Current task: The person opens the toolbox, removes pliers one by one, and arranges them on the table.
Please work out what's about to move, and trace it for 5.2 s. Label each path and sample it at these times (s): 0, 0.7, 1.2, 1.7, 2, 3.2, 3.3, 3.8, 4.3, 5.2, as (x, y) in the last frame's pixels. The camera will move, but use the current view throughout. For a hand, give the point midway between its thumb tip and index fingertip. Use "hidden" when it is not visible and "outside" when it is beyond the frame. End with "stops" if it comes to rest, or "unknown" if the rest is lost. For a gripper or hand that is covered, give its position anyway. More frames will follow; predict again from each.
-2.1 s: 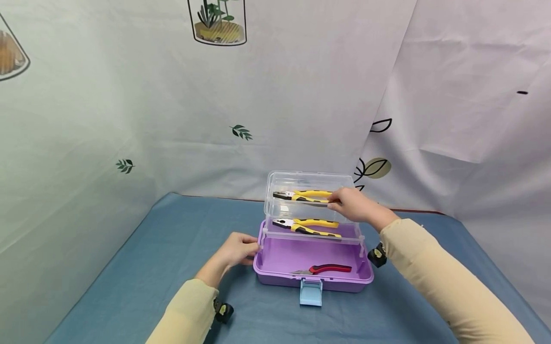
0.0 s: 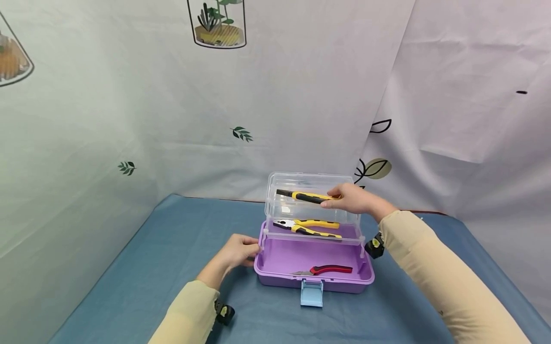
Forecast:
yellow and black pliers: (309, 197) (309, 197) (309, 196) (309, 196) (309, 196) (318, 197) (319, 197) (324, 195) (332, 195) (341, 199)
right hand: (321, 200) (318, 207) (319, 201) (317, 200) (317, 200) (329, 201) (330, 200) (336, 200) (344, 201) (353, 206)

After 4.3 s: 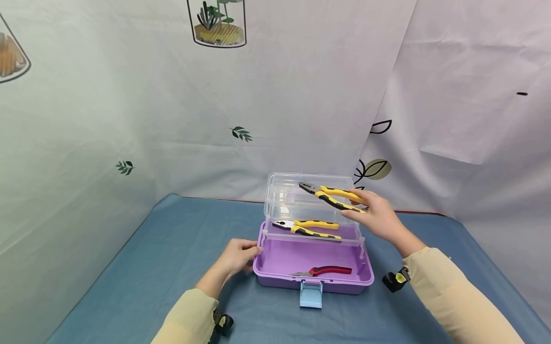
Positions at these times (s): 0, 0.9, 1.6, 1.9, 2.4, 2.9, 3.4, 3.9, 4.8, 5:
yellow and black pliers: (331, 196) (341, 200) (347, 206) (350, 209) (356, 213) (364, 217) (374, 217) (382, 221) (394, 227) (397, 230)
right hand: (344, 202) (353, 207) (360, 214) (363, 218) (369, 224) (378, 229) (388, 230) (397, 235) (408, 243) (411, 246)

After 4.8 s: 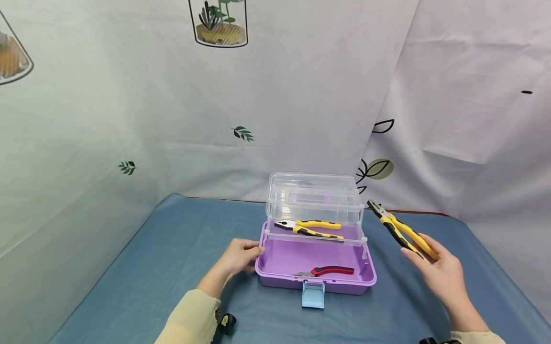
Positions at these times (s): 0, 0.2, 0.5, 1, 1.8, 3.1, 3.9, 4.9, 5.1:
yellow and black pliers: (397, 227) (400, 230) (402, 232) (404, 237) (407, 243) (407, 249) (403, 254) stops
right hand: (411, 243) (414, 246) (415, 249) (419, 253) (422, 256) (419, 263) (414, 274) (409, 279) (409, 279)

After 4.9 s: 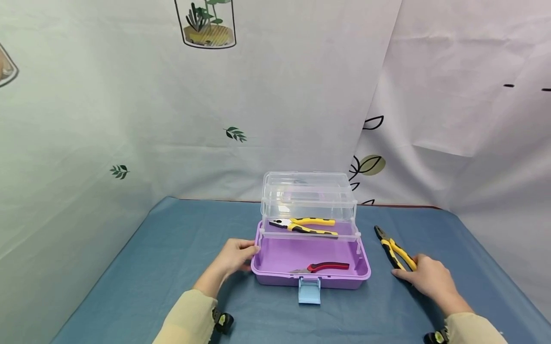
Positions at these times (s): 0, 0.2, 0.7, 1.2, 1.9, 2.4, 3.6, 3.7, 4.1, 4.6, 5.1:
yellow and black pliers: (393, 250) (394, 251) (393, 251) (391, 251) (392, 252) (390, 252) (387, 266) stops
right hand: (404, 272) (403, 272) (403, 274) (402, 276) (402, 274) (402, 271) (390, 249) (387, 248) (377, 237) (365, 228) (352, 227)

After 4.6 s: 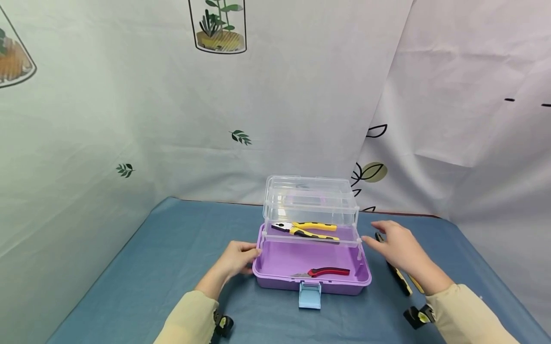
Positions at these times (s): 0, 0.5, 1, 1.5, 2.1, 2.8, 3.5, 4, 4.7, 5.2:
yellow and black pliers: (304, 229) (304, 229) (304, 229) (304, 229) (304, 229) (304, 228) (309, 228) (308, 229) (314, 227) (316, 228)
right hand: (367, 234) (354, 232) (345, 231) (331, 231) (326, 235) (322, 232) (325, 234) (323, 232) (328, 234) (329, 236)

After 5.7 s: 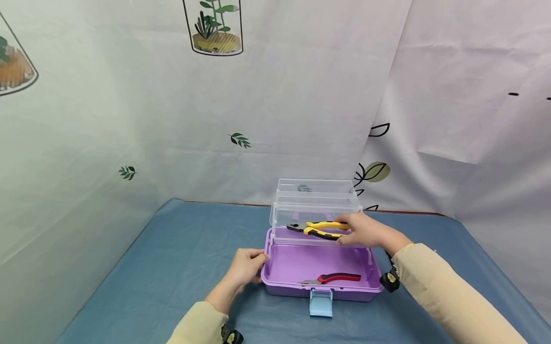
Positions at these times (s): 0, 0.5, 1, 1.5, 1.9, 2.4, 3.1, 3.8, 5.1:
yellow and black pliers: (319, 229) (322, 229) (324, 230) (327, 227) (330, 227) (335, 228) (343, 229) (353, 231) (377, 235)
right hand: (332, 234) (336, 235) (338, 236) (343, 236) (345, 236) (351, 236) (360, 238) (369, 242) (393, 247)

